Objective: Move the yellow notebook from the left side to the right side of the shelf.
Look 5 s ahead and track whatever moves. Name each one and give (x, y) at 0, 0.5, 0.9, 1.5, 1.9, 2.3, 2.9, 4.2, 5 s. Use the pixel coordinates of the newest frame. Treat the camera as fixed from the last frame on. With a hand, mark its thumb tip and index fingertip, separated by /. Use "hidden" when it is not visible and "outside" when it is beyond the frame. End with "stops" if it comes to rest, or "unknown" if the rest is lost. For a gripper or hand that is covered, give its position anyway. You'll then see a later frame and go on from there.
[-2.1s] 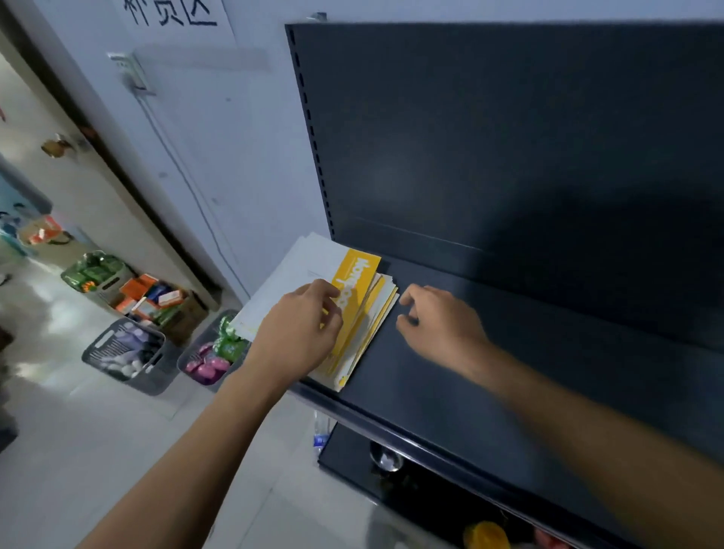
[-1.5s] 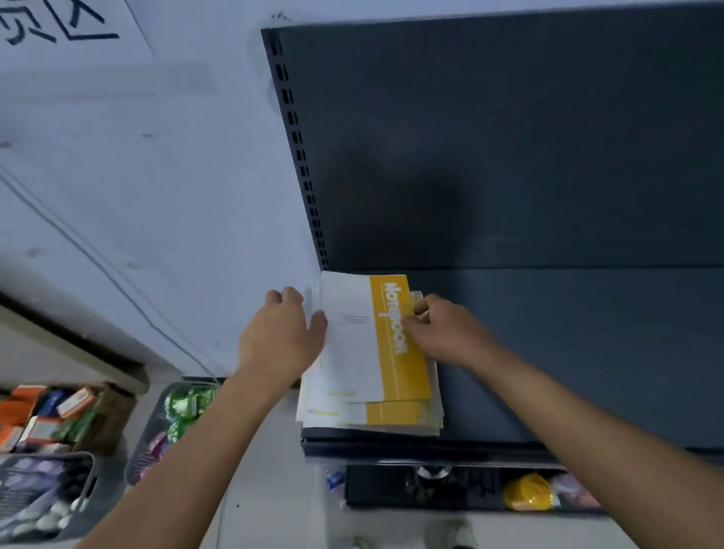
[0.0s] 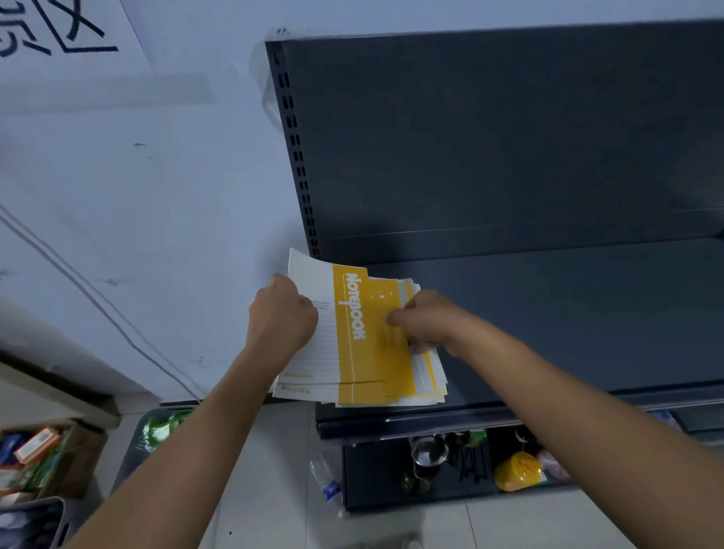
yellow and white notebook bunch: (345, 334) (349, 335) (337, 335) (322, 331) (359, 304) (474, 303) outside outside outside
left hand: (296, 294)/(289, 297) (313, 304)/(303, 306) (295, 305)/(291, 298) (285, 298)/(274, 299) (329, 273)/(324, 256) (451, 271)/(429, 237) outside/(702, 269) outside outside
right hand: (385, 315)/(402, 318) (388, 321)/(394, 319) (374, 329)/(380, 320) (362, 333)/(376, 327) (375, 295)/(380, 297) (493, 284)/(504, 285) outside outside outside

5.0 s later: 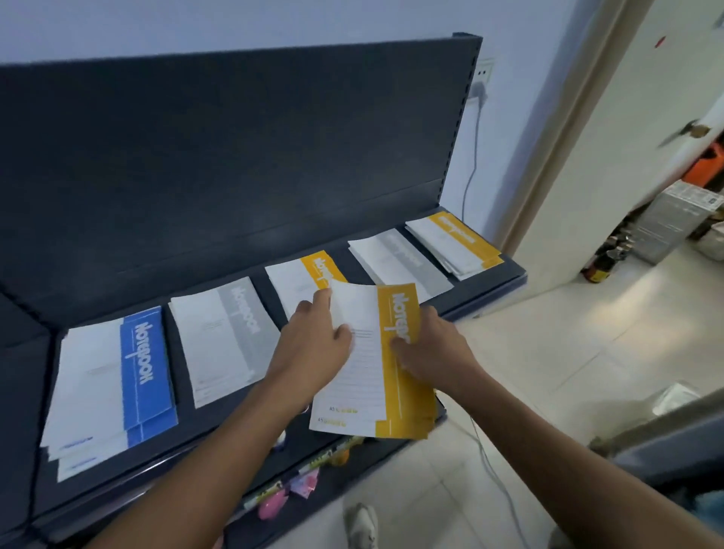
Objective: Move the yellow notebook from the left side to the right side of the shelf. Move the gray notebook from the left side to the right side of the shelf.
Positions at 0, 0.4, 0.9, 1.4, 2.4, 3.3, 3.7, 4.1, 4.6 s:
yellow and white notebook bunch: (371, 359) (368, 316) (324, 293) (322, 294) (319, 289) stops
left hand: (343, 319)/(331, 288) (339, 289)/(321, 272) (294, 285)/(273, 269) (299, 296)/(283, 278) (153, 378)/(121, 365) outside unknown
right hand: (395, 335)/(413, 323) (382, 292)/(393, 282) (335, 280)/(340, 265) (336, 288)/(333, 264) (203, 342)/(198, 334) outside unknown

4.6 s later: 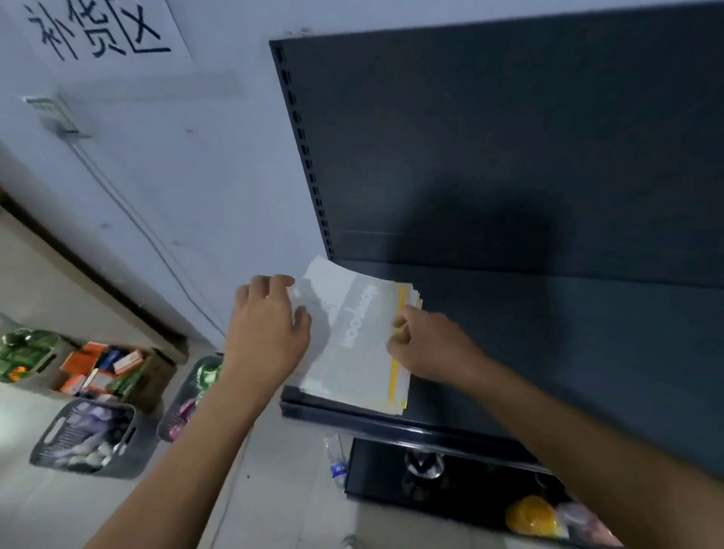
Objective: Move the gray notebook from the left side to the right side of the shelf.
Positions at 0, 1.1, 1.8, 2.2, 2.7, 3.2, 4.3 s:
gray and white notebook bunch: (343, 334) (319, 328) (318, 332) (324, 321) (417, 326) (663, 409) outside
left hand: (299, 309)/(287, 281) (298, 301)/(287, 299) (298, 305)/(282, 303) (293, 288)/(295, 286) (396, 288)/(386, 268) (627, 346)/(609, 329) outside
right hand: (391, 340)/(394, 325) (356, 330)/(371, 330) (356, 334)/(374, 334) (349, 317)/(353, 315) (445, 326)/(463, 321) (714, 412)/outside outside

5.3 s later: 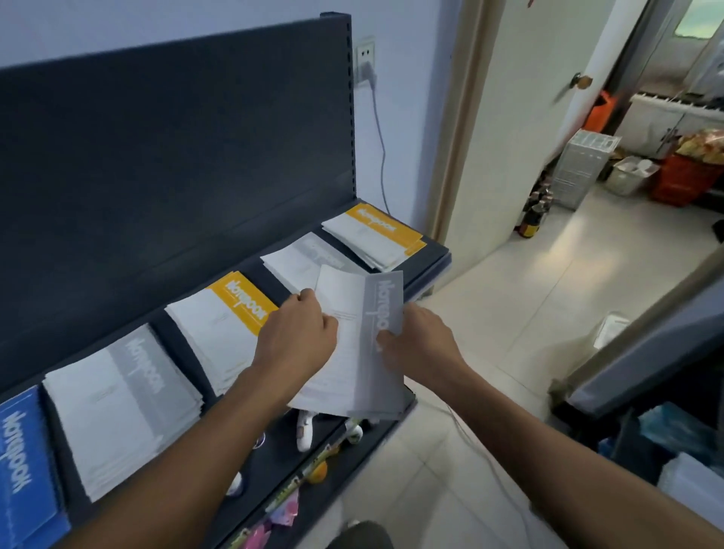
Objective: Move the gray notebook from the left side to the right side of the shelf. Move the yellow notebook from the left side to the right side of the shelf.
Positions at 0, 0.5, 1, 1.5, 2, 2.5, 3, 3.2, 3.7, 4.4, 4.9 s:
gray and white notebook bunch: (355, 342) (341, 273) (320, 264) (323, 268) (315, 265) stops
left hand: (320, 310)/(310, 308) (306, 254)/(303, 256) (283, 258)/(274, 261) (292, 262)/(277, 261) (277, 273)/(264, 273) (106, 413)/(91, 416) outside unknown
right hand: (385, 328)/(396, 328) (365, 253)/(371, 251) (329, 240)/(334, 237) (335, 247)/(332, 235) (304, 253)/(295, 243) (140, 370)/(121, 360) outside unknown

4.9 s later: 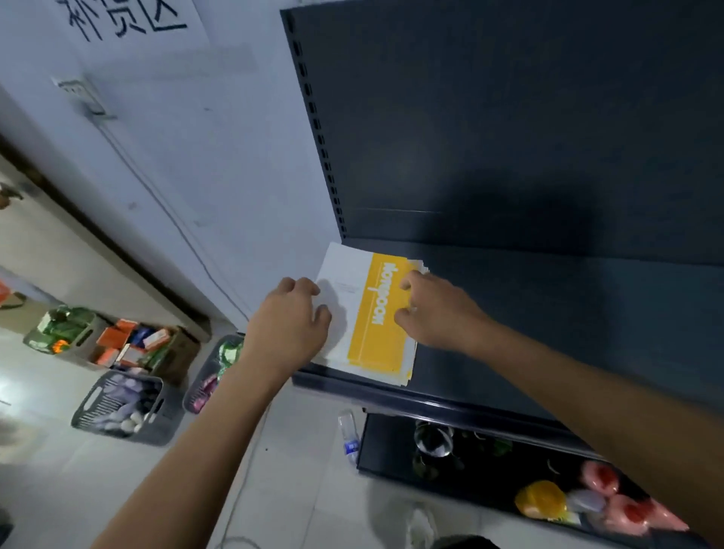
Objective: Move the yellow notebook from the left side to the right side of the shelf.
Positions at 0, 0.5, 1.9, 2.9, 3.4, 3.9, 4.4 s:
yellow and white notebook bunch: (360, 311) (362, 309) (339, 277) (715, 407) outside outside outside
left hand: (322, 302)/(313, 288) (345, 285)/(319, 283) (316, 245)/(318, 235) (702, 339)/(661, 318) outside outside outside
right hand: (400, 310)/(406, 292) (392, 308)/(405, 315) (390, 260)/(393, 275) outside outside outside unknown

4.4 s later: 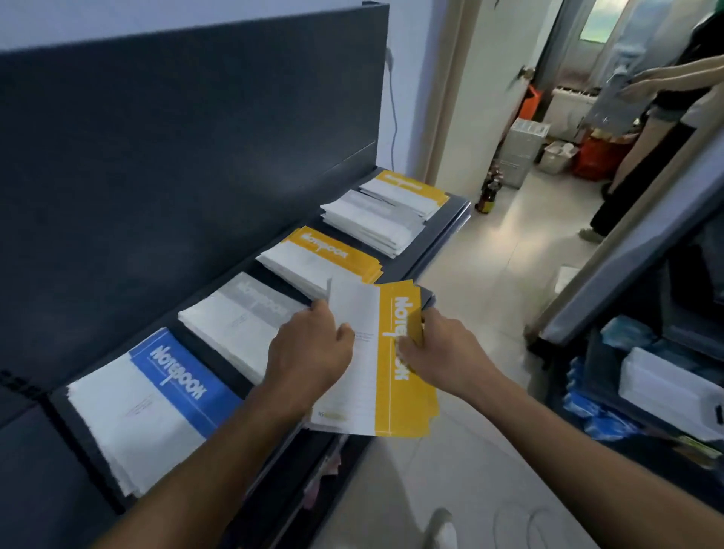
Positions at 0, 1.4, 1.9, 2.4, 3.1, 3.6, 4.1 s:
yellow and white notebook bunch: (372, 358) (461, 190) (421, 180) (413, 186) (410, 185) (410, 185) hidden
left hand: (345, 316)/(326, 310) (435, 171)/(430, 177) (398, 173)/(390, 179) (391, 184)/(382, 187) (388, 185)/(372, 182) (339, 240)/(321, 243) (236, 539)/outside
right hand: (404, 334)/(419, 334) (471, 177)/(474, 176) (424, 166)/(417, 167) (412, 177)/(410, 173) (399, 173)/(390, 172) (352, 218)/(335, 218) (246, 453)/(219, 454)

